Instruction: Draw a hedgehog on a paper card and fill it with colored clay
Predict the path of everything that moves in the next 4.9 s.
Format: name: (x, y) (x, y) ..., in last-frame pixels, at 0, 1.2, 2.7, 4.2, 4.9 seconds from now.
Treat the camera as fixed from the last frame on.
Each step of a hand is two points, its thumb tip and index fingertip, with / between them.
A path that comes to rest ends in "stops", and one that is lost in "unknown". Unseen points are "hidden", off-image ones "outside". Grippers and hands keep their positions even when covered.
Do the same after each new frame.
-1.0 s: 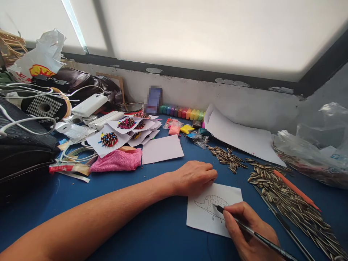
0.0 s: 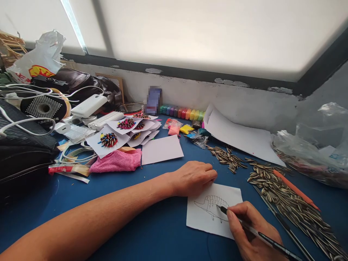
black and clear pen: (258, 233) (263, 237) (271, 237) (264, 233) (257, 226)
paper card with hedgehog drawing: (214, 207) (214, 207) (214, 207) (207, 197) (207, 197)
left hand: (210, 179)/(208, 183) (210, 180)/(208, 183) (210, 180)/(208, 183) (202, 174)/(206, 172) (207, 210)/(214, 189)
right hand: (227, 210)/(228, 219) (232, 212)/(234, 224) (238, 212)/(241, 228) (235, 207)/(235, 214) (228, 205)/(227, 210)

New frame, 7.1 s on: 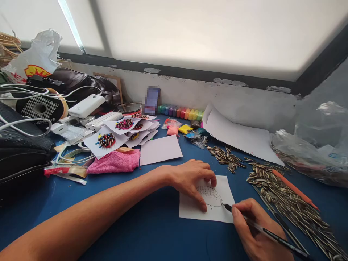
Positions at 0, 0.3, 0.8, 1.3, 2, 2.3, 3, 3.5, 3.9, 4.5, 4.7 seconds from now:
black and clear pen: (262, 230) (258, 228) (241, 223) (238, 222) (239, 225) (238, 225) (244, 224) (243, 224) (245, 226) (249, 225) (254, 223)
left hand: (207, 212)/(214, 189) (202, 179)/(212, 188) (196, 178)/(212, 189) stops
right hand: (233, 208)/(235, 219) (228, 208)/(228, 214) (213, 203)/(214, 211) (212, 204)/(211, 209) (211, 206)/(211, 213) (210, 206)/(210, 211) (217, 203)/(217, 211) (214, 204)/(215, 210) (215, 205)/(217, 215) (219, 204)/(220, 215) (223, 203)/(226, 214)

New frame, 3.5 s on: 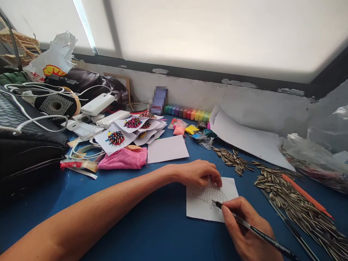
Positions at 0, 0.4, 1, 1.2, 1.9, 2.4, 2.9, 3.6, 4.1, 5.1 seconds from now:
black and clear pen: (252, 228) (254, 230) (258, 229) (263, 227) (256, 229) (256, 230) (256, 231) (258, 229) (258, 231) (265, 231)
right hand: (222, 205)/(222, 213) (222, 207)/(224, 217) (227, 207)/(227, 217) (231, 206)/(233, 216) (226, 208)/(226, 215) (225, 209)/(226, 216) (225, 210)/(226, 219) (228, 208)/(229, 214) (228, 209)/(229, 219) (234, 208)/(236, 221)

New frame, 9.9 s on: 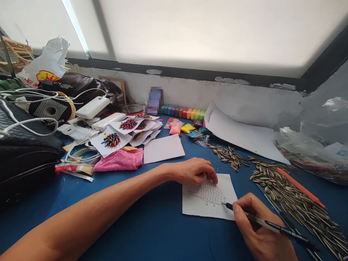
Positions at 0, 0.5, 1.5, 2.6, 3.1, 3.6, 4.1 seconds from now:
black and clear pen: (265, 223) (269, 221) (285, 198) (289, 215) (290, 202) (254, 198) (255, 209)
paper card with hedgehog drawing: (209, 194) (209, 194) (209, 196) (210, 194) (211, 194) (221, 207) (222, 213)
left hand: (200, 177)/(215, 187) (200, 177)/(215, 187) (200, 171)/(215, 176) (204, 179)/(203, 177) (205, 175)/(205, 176) (218, 181)/(220, 184) (203, 218)/(227, 186)
right hand: (233, 203)/(237, 218) (238, 201)/(241, 217) (253, 189)/(266, 212) (247, 197)/(235, 200) (243, 186)/(235, 191) (225, 189)/(231, 208) (225, 195)/(229, 214)

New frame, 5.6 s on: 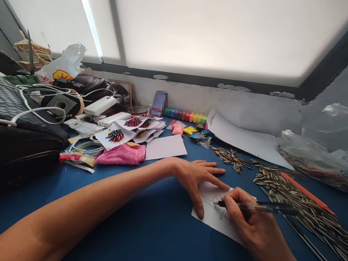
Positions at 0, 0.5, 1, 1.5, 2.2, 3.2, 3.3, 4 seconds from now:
black and clear pen: (256, 207) (256, 207) (272, 196) (300, 194) (282, 203) (267, 222) stops
paper card with hedgehog drawing: (223, 212) (223, 213) (230, 212) (242, 218) (220, 200) (217, 205) (218, 205) (226, 216)
long metal tweezers: (291, 224) (291, 224) (291, 224) (291, 224) (291, 224) (324, 246) (320, 234) hidden
left hand: (202, 219)/(231, 188) (203, 219)/(231, 189) (209, 212)/(229, 187) (223, 197)/(217, 186) (202, 175)/(205, 175) (233, 205)/(232, 182) (233, 205)/(232, 182) (243, 215)/(238, 186)
right hand: (225, 194)/(227, 212) (226, 194)/(228, 213) (239, 186)/(243, 209) (262, 180)/(260, 199) (259, 209)/(289, 226) (287, 217)/(306, 233) (290, 213)/(305, 228) (268, 211)/(281, 230)

